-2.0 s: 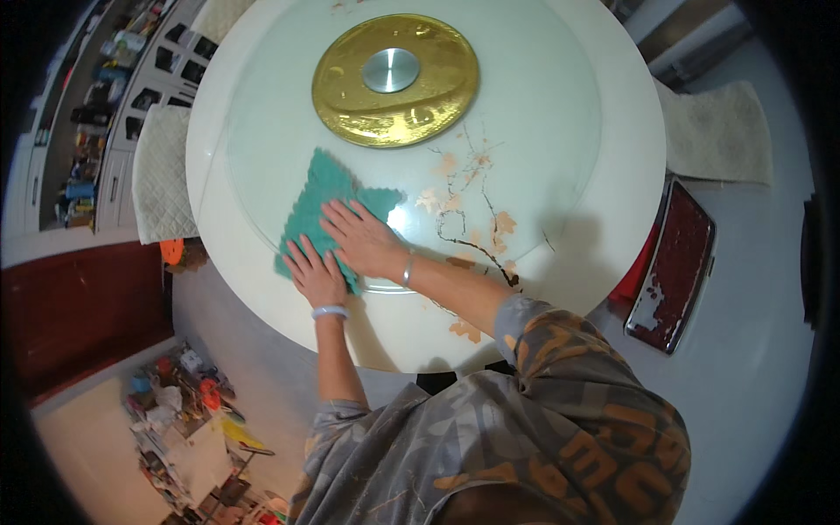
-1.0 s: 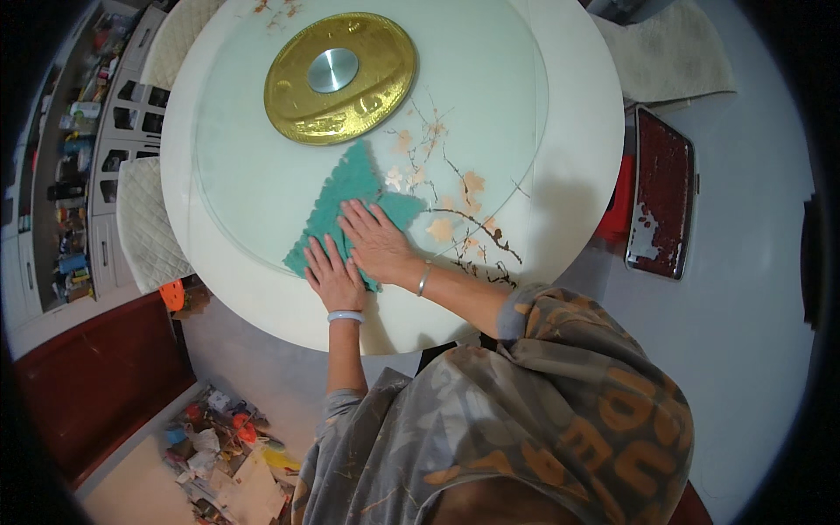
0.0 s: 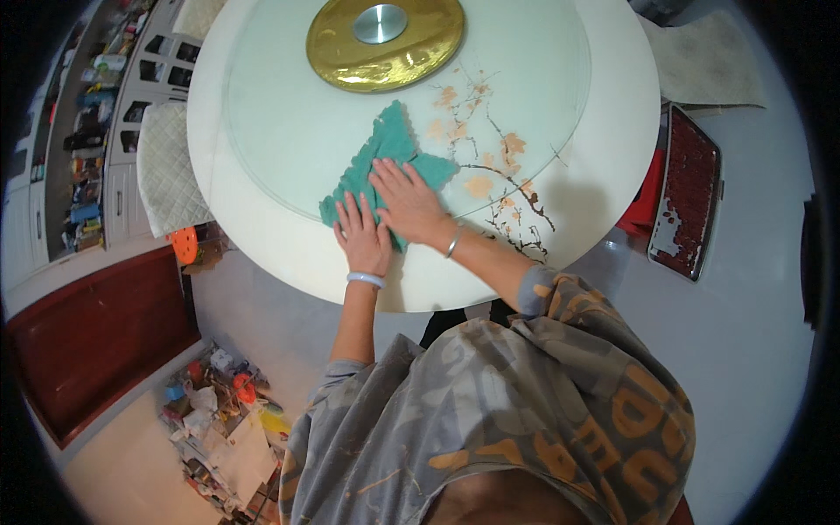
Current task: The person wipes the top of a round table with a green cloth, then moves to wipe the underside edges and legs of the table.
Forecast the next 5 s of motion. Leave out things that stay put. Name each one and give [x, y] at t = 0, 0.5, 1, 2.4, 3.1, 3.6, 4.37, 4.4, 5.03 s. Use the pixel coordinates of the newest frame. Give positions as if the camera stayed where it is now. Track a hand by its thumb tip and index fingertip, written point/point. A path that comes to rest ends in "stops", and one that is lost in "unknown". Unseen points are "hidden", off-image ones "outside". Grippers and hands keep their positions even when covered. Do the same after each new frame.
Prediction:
green cleaning cloth: [387, 177] [458, 154] [440, 155] [427, 129] [404, 144] [478, 138] [479, 81] [484, 90] [368, 103]
left hand: [380, 223]/[361, 195] [353, 221]/[342, 222] [310, 213]/[317, 207] [439, 124]/[412, 101] [412, 143]/[382, 121] [491, 158]/[466, 127] [496, 93]/[479, 65] [501, 105]/[485, 75] [384, 96]/[358, 81]
right hand: [381, 210]/[375, 176] [433, 184]/[440, 138] [432, 170]/[425, 136] [419, 150]/[408, 115] [393, 169]/[382, 134] [463, 175]/[455, 135] [466, 112]/[471, 74] [470, 124]/[477, 84] [369, 122]/[355, 93]

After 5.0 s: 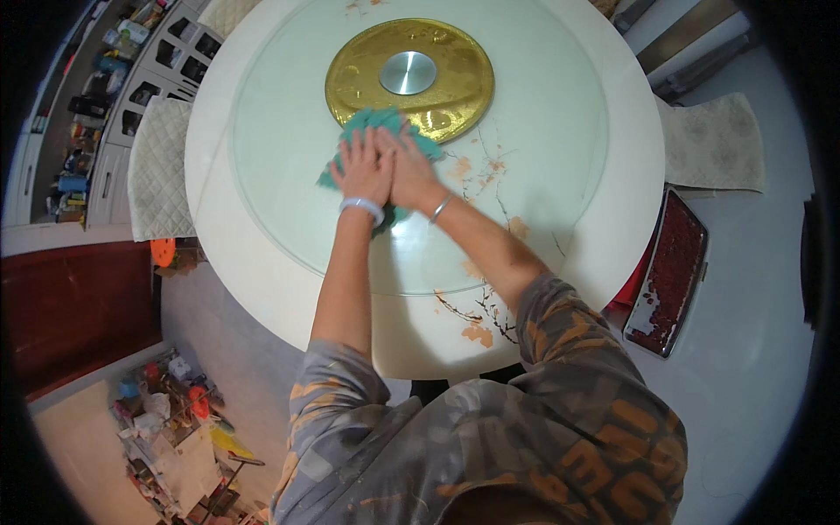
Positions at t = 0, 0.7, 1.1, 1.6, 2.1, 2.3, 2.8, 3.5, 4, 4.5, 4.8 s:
green cleaning cloth: [377, 157] [389, 223] [404, 209] [363, 187] [319, 212] [410, 237] [476, 152] [506, 210] [457, 213] [525, 198] [457, 179]
left hand: [394, 153]/[371, 131] [390, 231]/[372, 199] [424, 228]/[402, 195] [366, 200]/[341, 174] [322, 246]/[299, 227] [427, 273]/[401, 239] [461, 162]/[447, 134] [490, 248]/[467, 209] [444, 288]/[418, 243] [360, 262]/[338, 233] [348, 255]/[328, 228]
right hand: [374, 179]/[366, 144] [367, 250]/[363, 210] [402, 247]/[395, 209] [358, 209]/[346, 181] [319, 250]/[303, 225] [412, 276]/[402, 242] [446, 178]/[451, 139] [496, 227]/[499, 194] [420, 248]/[428, 215] [517, 207]/[528, 179] [421, 203]/[426, 171]

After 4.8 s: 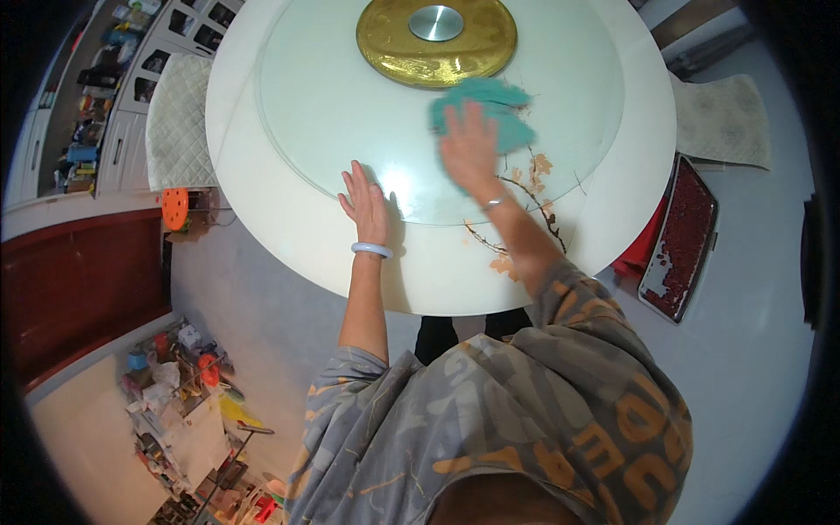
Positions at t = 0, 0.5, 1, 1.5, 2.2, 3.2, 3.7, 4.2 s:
green cleaning cloth: [480, 118] [467, 165] [498, 154] [569, 124] [511, 60] [462, 84] [577, 130] [521, 161]
left hand: [377, 185]/[354, 163] [349, 178]/[324, 155] [468, 196]/[452, 164] [442, 195]/[422, 160] [460, 191]/[432, 158] [444, 186]/[407, 156] [422, 183]/[393, 150] [377, 177]/[362, 145]
right hand: [446, 140]/[451, 110] [466, 187]/[466, 154] [466, 195]/[475, 162] [549, 125]/[565, 105] [485, 61]/[499, 39] [432, 104]/[438, 76] [560, 133]/[579, 116] [510, 175]/[522, 146]

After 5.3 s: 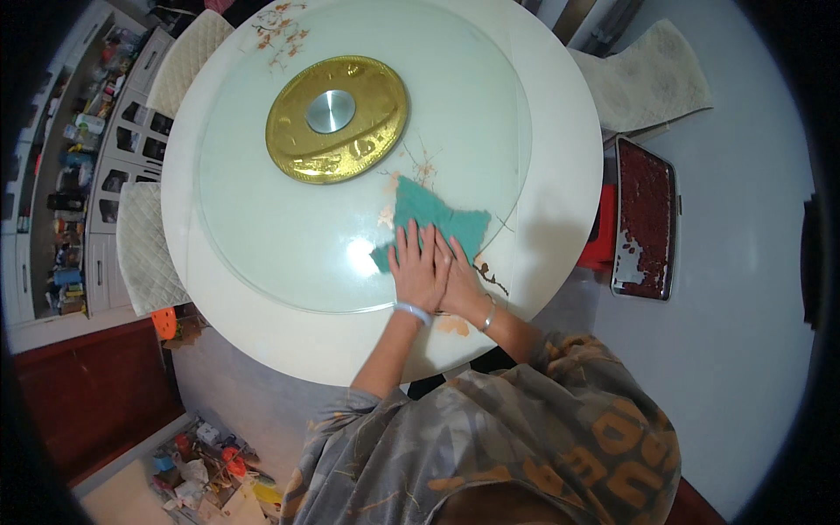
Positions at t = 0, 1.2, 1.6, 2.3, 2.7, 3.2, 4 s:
green cleaning cloth: [430, 228] [479, 146] [451, 221] [399, 216] [401, 230] [445, 183] [352, 134]
left hand: [446, 257]/[429, 227] [473, 167]/[445, 140] [426, 263]/[394, 231] [372, 280]/[353, 247] [460, 235]/[438, 202] [456, 215]/[448, 184] [367, 157]/[346, 135]
right hand: [418, 280]/[417, 239] [467, 170]/[468, 140] [439, 242]/[439, 209] [398, 254]/[389, 220] [450, 230]/[447, 197] [456, 195]/[460, 168] [360, 140]/[356, 116]

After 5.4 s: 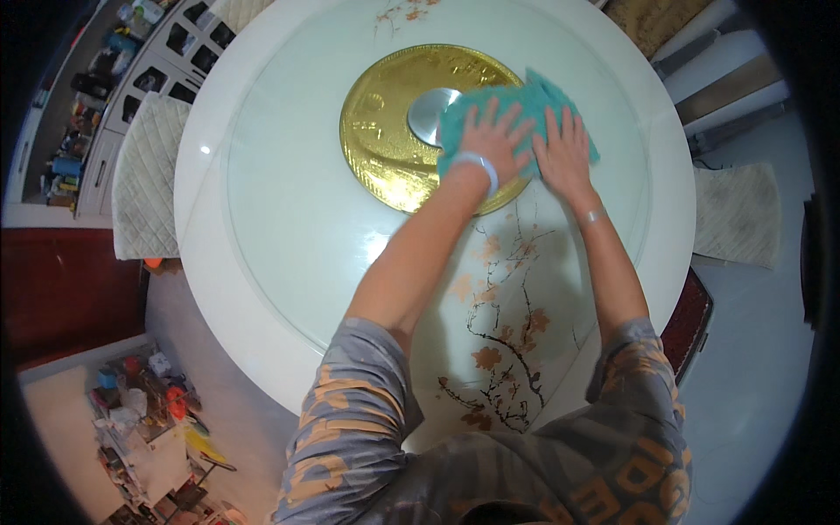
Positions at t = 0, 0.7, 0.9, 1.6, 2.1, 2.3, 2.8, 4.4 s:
green cleaning cloth: [517, 129] [412, 218] [527, 208] [352, 166] [519, 252] [425, 298] [480, 201] [343, 306]
left hand: [529, 155]/[528, 119] [445, 257]/[430, 211] [536, 250]/[541, 205] [376, 186]/[355, 152] [532, 299]/[539, 258] [435, 342]/[425, 296] [516, 222]/[507, 181] [371, 347]/[347, 302]
right hand: [536, 138]/[551, 110] [444, 237]/[442, 196] [540, 227]/[561, 192] [376, 170]/[378, 134] [534, 275]/[549, 239] [433, 326]/[438, 283] [514, 208]/[532, 172] [367, 338]/[364, 299]

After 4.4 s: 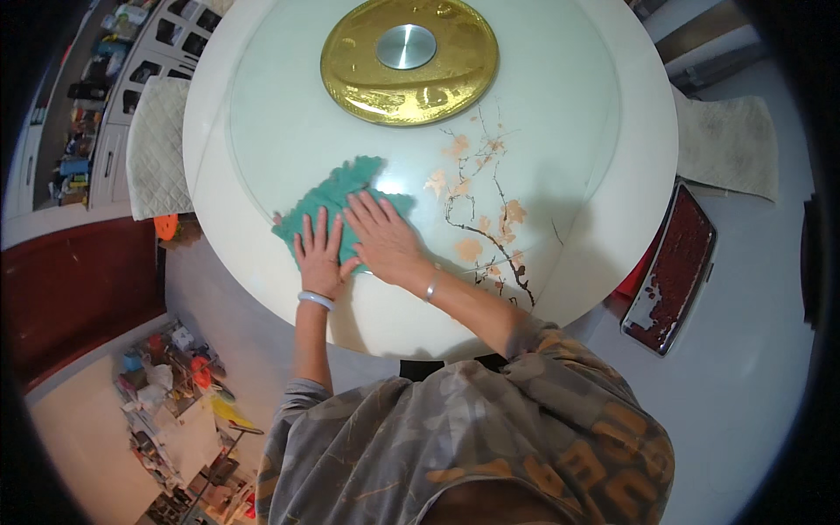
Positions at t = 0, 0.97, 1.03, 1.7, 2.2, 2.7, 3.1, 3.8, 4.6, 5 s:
green cleaning cloth: [339, 217] [343, 216] [348, 212] [423, 217] [484, 196] [391, 97] [486, 131] [305, 156] [345, 184] [413, 106]
left hand: [367, 253]/[342, 213] [369, 256]/[347, 215] [374, 250]/[353, 210] [433, 259]/[425, 218] [508, 229]/[508, 192] [405, 113]/[390, 87] [510, 156]/[508, 121] [316, 152]/[294, 137] [357, 203]/[343, 173] [436, 118]/[420, 89]
right hand: [362, 243]/[356, 207] [362, 246]/[358, 207] [371, 240]/[369, 201] [434, 244]/[440, 205] [510, 222]/[526, 185] [412, 113]/[413, 81] [518, 149]/[528, 112] [323, 154]/[313, 132] [364, 202]/[359, 168] [446, 115]/[453, 82]

